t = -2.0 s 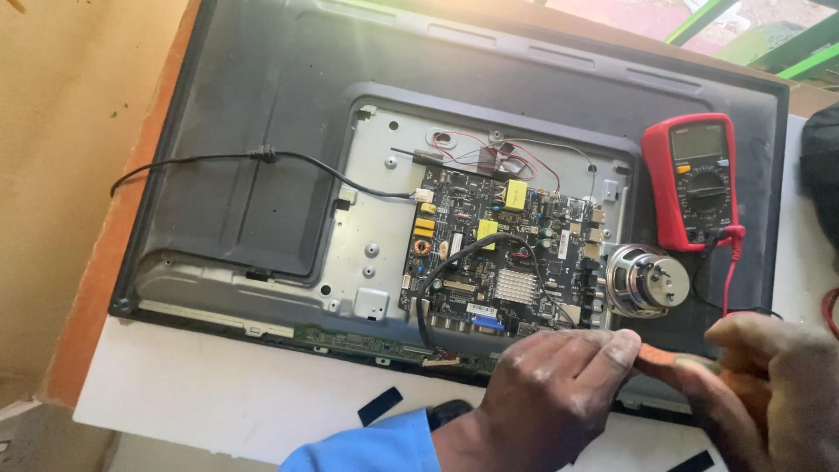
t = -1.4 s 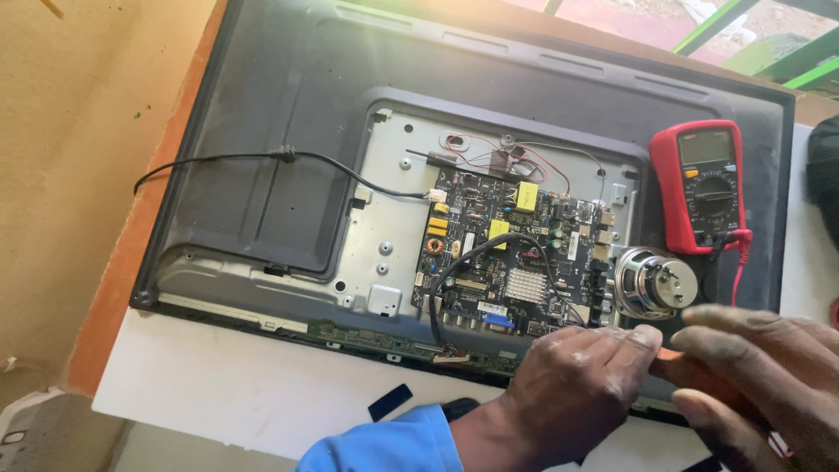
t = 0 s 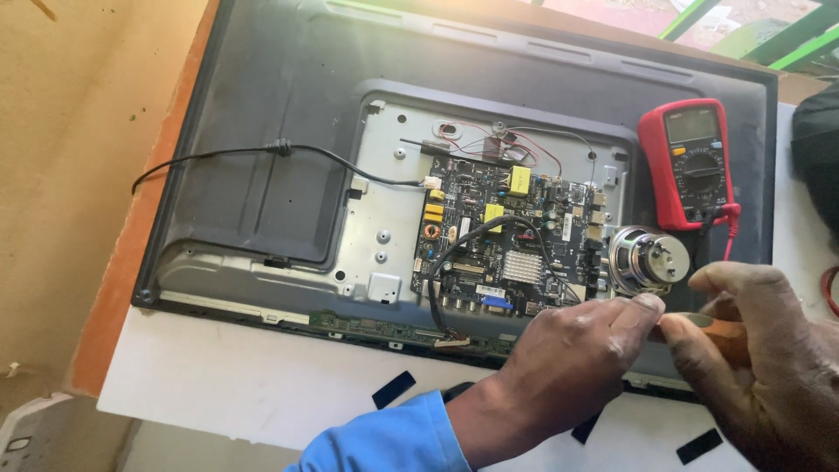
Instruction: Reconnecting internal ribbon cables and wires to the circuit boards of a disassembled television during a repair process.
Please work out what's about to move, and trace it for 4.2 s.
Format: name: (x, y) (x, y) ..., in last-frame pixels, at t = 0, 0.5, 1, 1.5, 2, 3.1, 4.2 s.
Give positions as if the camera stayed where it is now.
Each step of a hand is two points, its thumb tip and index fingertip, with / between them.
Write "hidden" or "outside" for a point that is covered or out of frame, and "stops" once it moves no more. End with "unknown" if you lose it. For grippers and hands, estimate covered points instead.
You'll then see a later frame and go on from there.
orange-handled screwdriver: (695, 330) (689, 334) (746, 309) (716, 305) (724, 312) (717, 309) (691, 312)
left hand: (627, 334)/(653, 313) (606, 343)/(648, 311) (410, 364)/(401, 334) (417, 335)/(415, 312) (571, 176)/(557, 177) (557, 174)/(562, 174) (392, 341)/(397, 324)
right hand: (675, 330)/(701, 278) (656, 333)/(711, 296) (759, 348)/(794, 323) (709, 319)/(750, 327) (732, 333)/(755, 318) (687, 311)/(713, 264) (446, 341)/(450, 341)

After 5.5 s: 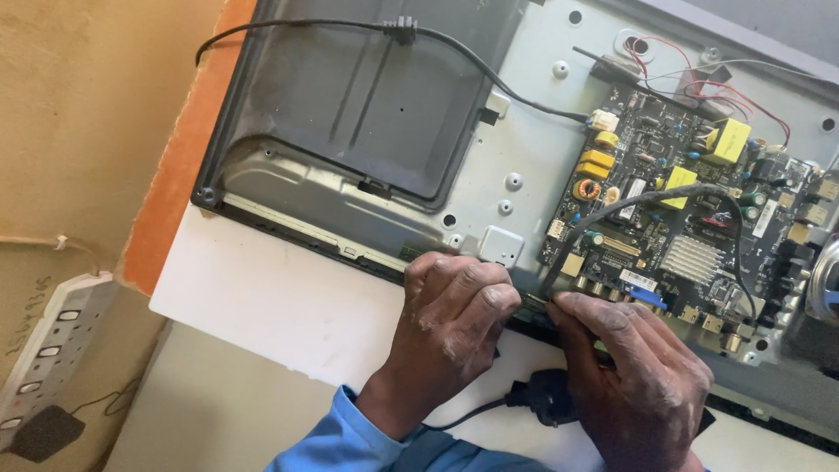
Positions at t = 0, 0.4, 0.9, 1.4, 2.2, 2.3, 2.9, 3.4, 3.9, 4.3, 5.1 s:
black sleeved display cable with white connector: (621, 205) (628, 206) (624, 207) (622, 204) (630, 201) (628, 201) (627, 195) (636, 194) stops
left hand: (506, 295)/(513, 304) (502, 289)/(529, 293) (512, 296)/(529, 297) (504, 297)/(534, 299) (519, 293)/(537, 299) (521, 292)/(534, 301) (510, 302)/(534, 302) (537, 303)/(518, 312) (531, 317)/(520, 323) (533, 314)/(504, 323) (532, 316)/(506, 323)
right hand: (557, 301)/(559, 302) (562, 304)/(560, 296) (556, 300)/(557, 297) (572, 318)/(581, 318) (579, 308)/(579, 316) (578, 310)/(580, 317) (574, 316)/(576, 321) (569, 321)/(574, 323) (558, 328)/(568, 332) (553, 319)/(570, 326) (559, 336)/(551, 336)

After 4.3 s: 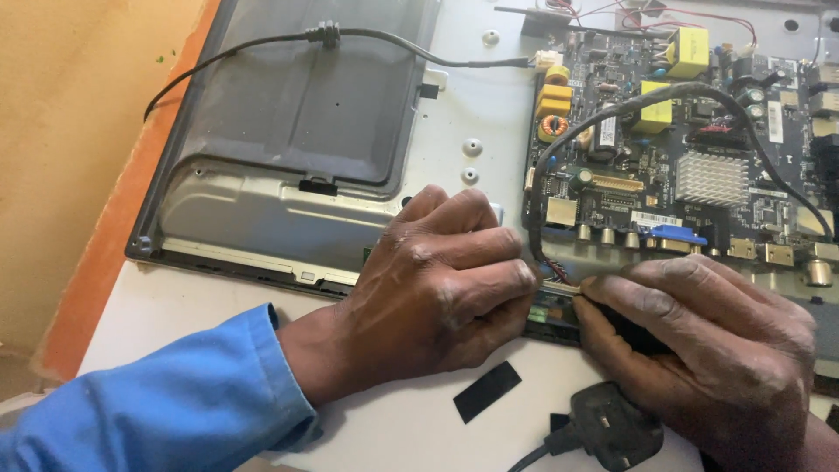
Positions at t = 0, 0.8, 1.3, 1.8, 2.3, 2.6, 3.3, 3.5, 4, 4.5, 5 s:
black sleeved display cable with white connector: (616, 109) (620, 105) (634, 95) stops
long narrow green circuit board: (553, 302) (555, 302) (564, 299) (553, 297) (552, 290) (577, 296) (669, 311) stops
left hand: (535, 274)/(501, 297) (535, 276)/(503, 298) (535, 278)/(528, 277) (544, 273)/(515, 282) (524, 279)/(510, 278) (581, 305)/(564, 300) outside outside outside outside outside
right hand: (570, 292)/(595, 293) (584, 304)/(574, 311) (689, 258)/(685, 251) (776, 355)/(785, 325) (789, 359)/(812, 339) outside outside outside outside outside outside

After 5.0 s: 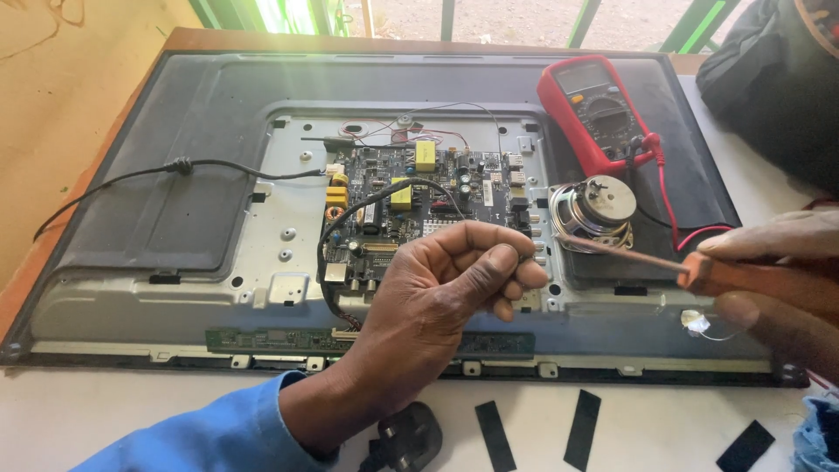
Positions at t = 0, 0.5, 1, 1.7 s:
orange-handled screwdriver: (700, 274) (742, 185) (740, 192) (739, 196)
small metal screw: (556, 236) (642, 108) (636, 116) (634, 124)
left hand: (511, 252)/(534, 253) (631, 169)/(650, 178) (597, 172)/(604, 175) (604, 172)/(606, 187)
right hand: (719, 310)/(699, 252) (751, 198)/(745, 176) (746, 211)/(744, 182) (747, 216)/(740, 187)

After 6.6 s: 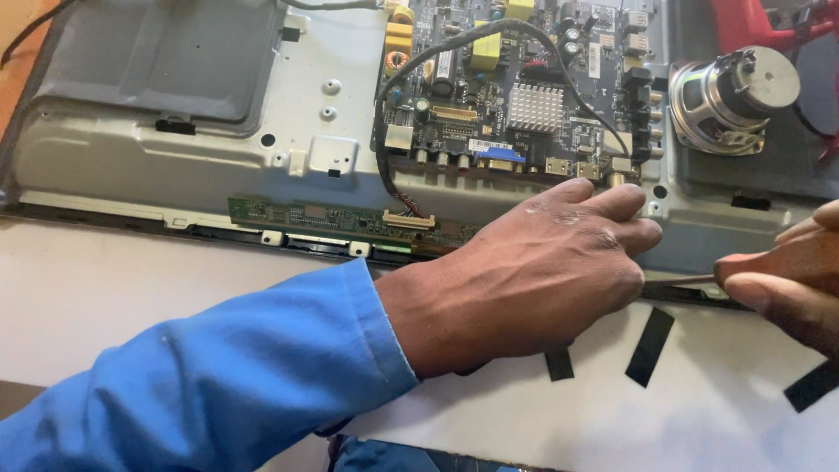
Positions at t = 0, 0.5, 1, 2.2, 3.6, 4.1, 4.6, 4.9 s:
orange-handled screwdriver: (745, 270) (746, 262) (749, 251) (751, 271) (783, 252) (736, 259) (742, 263) (738, 270)
left hand: (618, 305)/(588, 311) (615, 286)/(595, 302) (608, 284)/(597, 303) (577, 281)/(580, 300) (698, 290)/(698, 290) (662, 277)/(677, 294) (686, 303)/(665, 296) (680, 301)/(648, 297)

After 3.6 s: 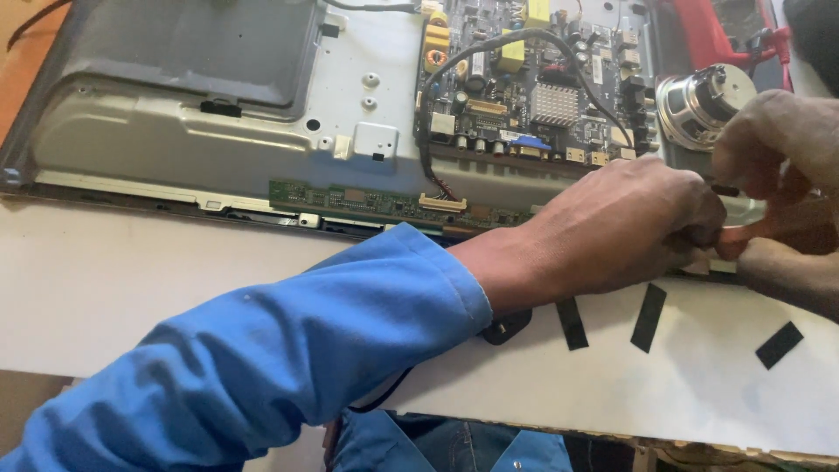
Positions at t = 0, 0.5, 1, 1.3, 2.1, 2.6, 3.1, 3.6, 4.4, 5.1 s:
orange-handled screwdriver: (739, 240) (719, 235) (717, 243) (725, 240) (731, 247) (739, 252) outside outside outside (807, 87)
left hand: (701, 254)/(701, 254) (670, 246)/(684, 258) (691, 266)/(674, 261) (686, 264)/(660, 263) (640, 252)/(656, 273) (664, 261)/(654, 266) (766, 101)/(797, 79) (771, 79)/(723, 98) (831, 23)/(770, 70) (735, 31)/(729, 64)
right hand: (723, 242)/(727, 181) (774, 273)/(754, 189) (742, 217)/(775, 233) (737, 223)/(752, 175) (770, 248)/(809, 157) (754, 211)/(792, 174) outside outside outside (758, 109)/(778, 86)

